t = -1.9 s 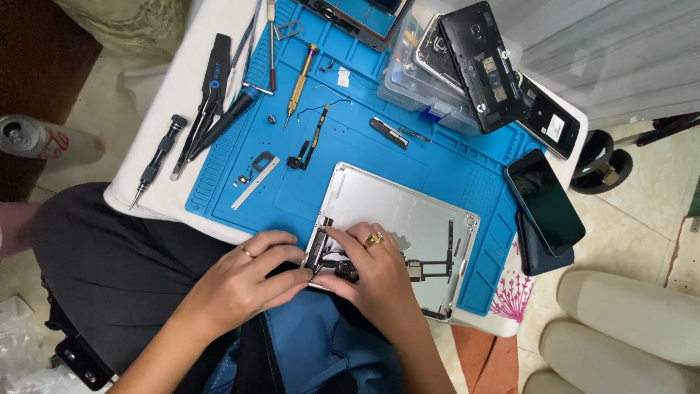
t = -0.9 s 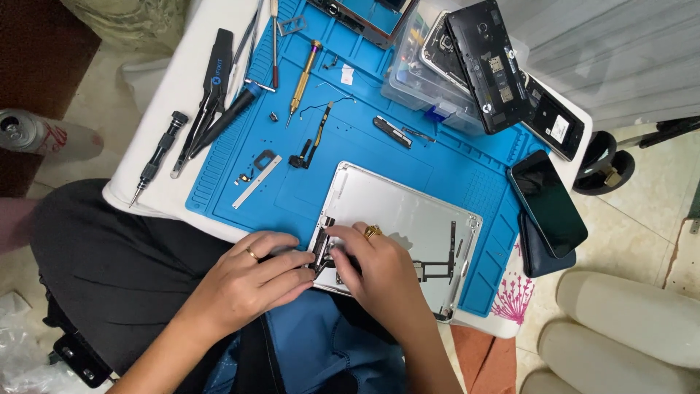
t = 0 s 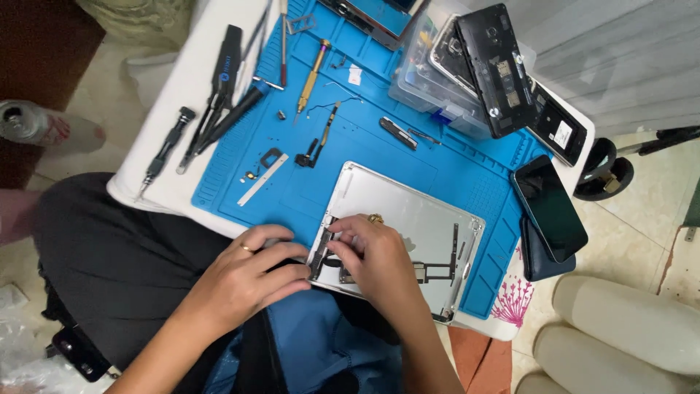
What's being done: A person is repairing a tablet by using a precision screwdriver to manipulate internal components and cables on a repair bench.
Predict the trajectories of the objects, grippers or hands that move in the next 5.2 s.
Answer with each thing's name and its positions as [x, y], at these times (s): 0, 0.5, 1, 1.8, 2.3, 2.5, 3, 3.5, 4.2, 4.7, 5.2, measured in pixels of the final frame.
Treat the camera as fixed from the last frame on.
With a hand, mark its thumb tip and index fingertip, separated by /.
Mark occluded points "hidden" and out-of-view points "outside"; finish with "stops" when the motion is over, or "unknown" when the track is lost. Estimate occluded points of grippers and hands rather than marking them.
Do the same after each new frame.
small black speaker module: [320, 250] hidden hidden [315, 267] [316, 264] stops
left hand: [312, 281]/[306, 269] [420, 346]/[417, 348] [391, 339]/[373, 339] [311, 294]/[305, 265] [312, 294]/[300, 272] [311, 294]/[304, 266] [312, 293]/[303, 267] [313, 292]/[303, 264] [312, 291]/[303, 264] [313, 291]/[305, 265] [315, 292]/[307, 260]

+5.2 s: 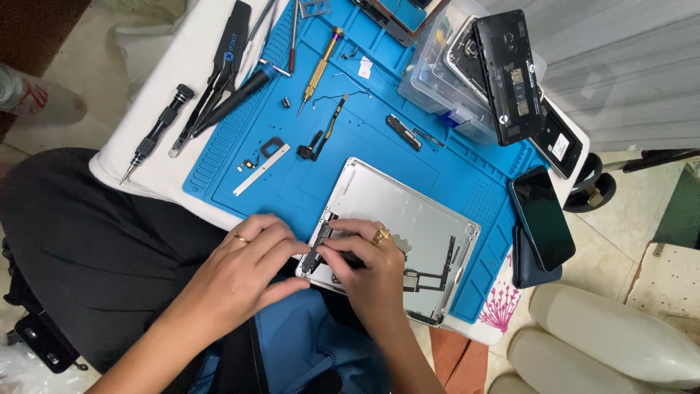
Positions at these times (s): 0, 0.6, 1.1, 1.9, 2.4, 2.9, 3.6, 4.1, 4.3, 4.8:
left hand: [310, 285]/[305, 252] [310, 285]/[306, 253] [310, 284]/[303, 257] [310, 285]/[302, 256] [309, 281]/[303, 255] [308, 282]/[301, 258] [309, 285]/[304, 258] [310, 283]/[309, 238] stops
right hand: [317, 246]/[326, 244] [316, 251]/[319, 244] [315, 275]/[313, 267] [319, 272]/[324, 270] [316, 276]/[313, 270] [316, 273]/[312, 266] [309, 259]/[320, 247] [312, 260]/[327, 225] [318, 250]/[326, 227] [327, 242]/[326, 227]

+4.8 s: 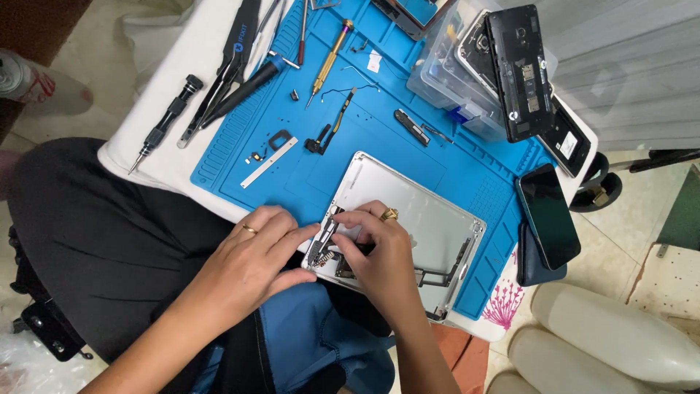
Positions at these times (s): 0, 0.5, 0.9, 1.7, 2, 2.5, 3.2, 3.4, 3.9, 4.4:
left hand: [314, 277]/[316, 230] [316, 276]/[317, 228] [314, 276]/[318, 230] [315, 277]/[318, 230] [313, 277]/[318, 229] [313, 277]/[316, 230] [312, 278]/[316, 229] [312, 278]/[317, 230] [323, 274]/[323, 232] [322, 267]/[326, 267]
right hand: [333, 236]/[332, 221] [306, 272]/[325, 230] [315, 266]/[322, 251] [316, 274]/[326, 259] [334, 235]/[342, 217] [334, 227]/[336, 220] [339, 231]/[339, 232] [340, 228]/[338, 225] [354, 224]/[349, 221] [336, 234]/[330, 223]

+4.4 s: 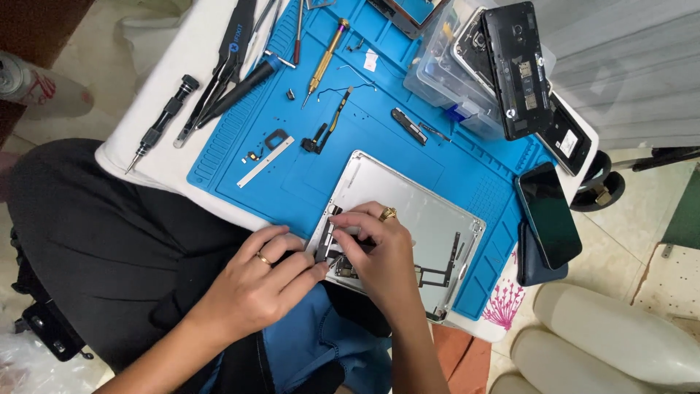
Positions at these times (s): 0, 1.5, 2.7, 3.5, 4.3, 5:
left hand: [319, 265]/[322, 265] [319, 265]/[313, 257] [306, 270]/[295, 264] [310, 272]/[295, 264] [313, 239]/[322, 223] [306, 243]/[318, 235]
right hand: [334, 233]/[328, 222] [325, 233]/[329, 219] [311, 261]/[324, 245] [314, 263]/[330, 251] [323, 259]/[329, 227] [328, 249]/[334, 250]

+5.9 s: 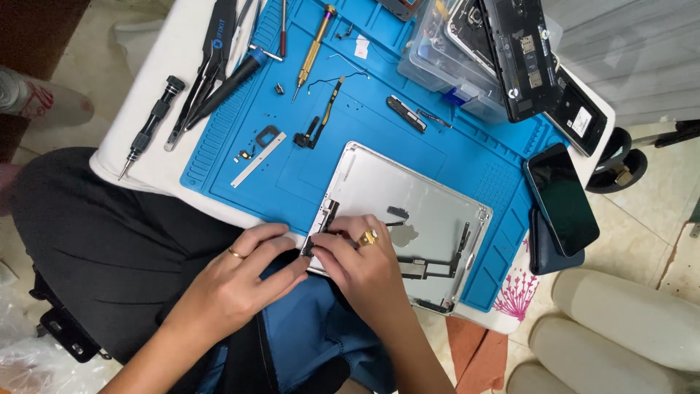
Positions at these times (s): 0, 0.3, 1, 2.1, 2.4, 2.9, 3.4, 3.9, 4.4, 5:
small black speaker module: [312, 243] [313, 245] [314, 242] [324, 227] stops
black precision screwdriver: [152, 123] [152, 123] [152, 123] [288, 83] [334, 60] [334, 62] [340, 63] [317, 82] [260, 178] [342, 98]
left hand: [304, 269]/[302, 259] [302, 267]/[301, 258] [290, 262]/[298, 256] [304, 94]/[293, 57] [347, 73]/[342, 48] [347, 73]/[342, 50] [352, 75]/[348, 51] [333, 96]/[320, 74] [271, 186]/[262, 156] [358, 120]/[349, 90]
right hand: [316, 244]/[315, 237] [321, 255]/[311, 237] [299, 284]/[310, 244] [317, 264]/[320, 244] stops

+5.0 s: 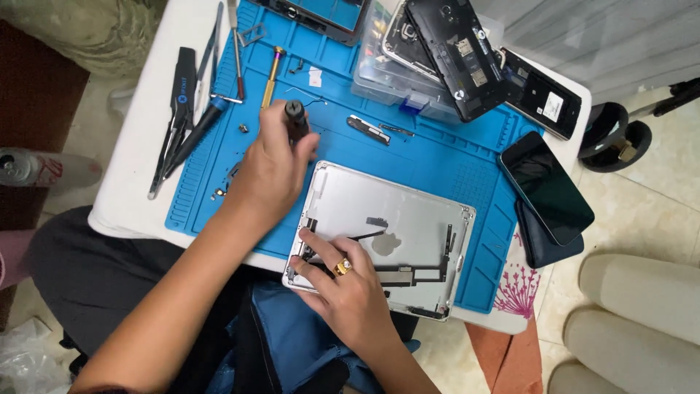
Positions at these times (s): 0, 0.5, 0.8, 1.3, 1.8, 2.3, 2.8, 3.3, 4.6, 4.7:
black precision screwdriver: [296, 125] [296, 88] [305, 90] [261, 180] [244, 246] stops
left hand: [313, 142]/[300, 116] [312, 98]/[293, 78] [319, 99]/[302, 76] [272, 185]/[256, 168] [254, 253]/[243, 233] [256, 250]/[249, 228] stops
right hand: [300, 284]/[296, 263] [304, 284]/[298, 261] [304, 285]/[299, 261] [294, 275]/[298, 257] stops

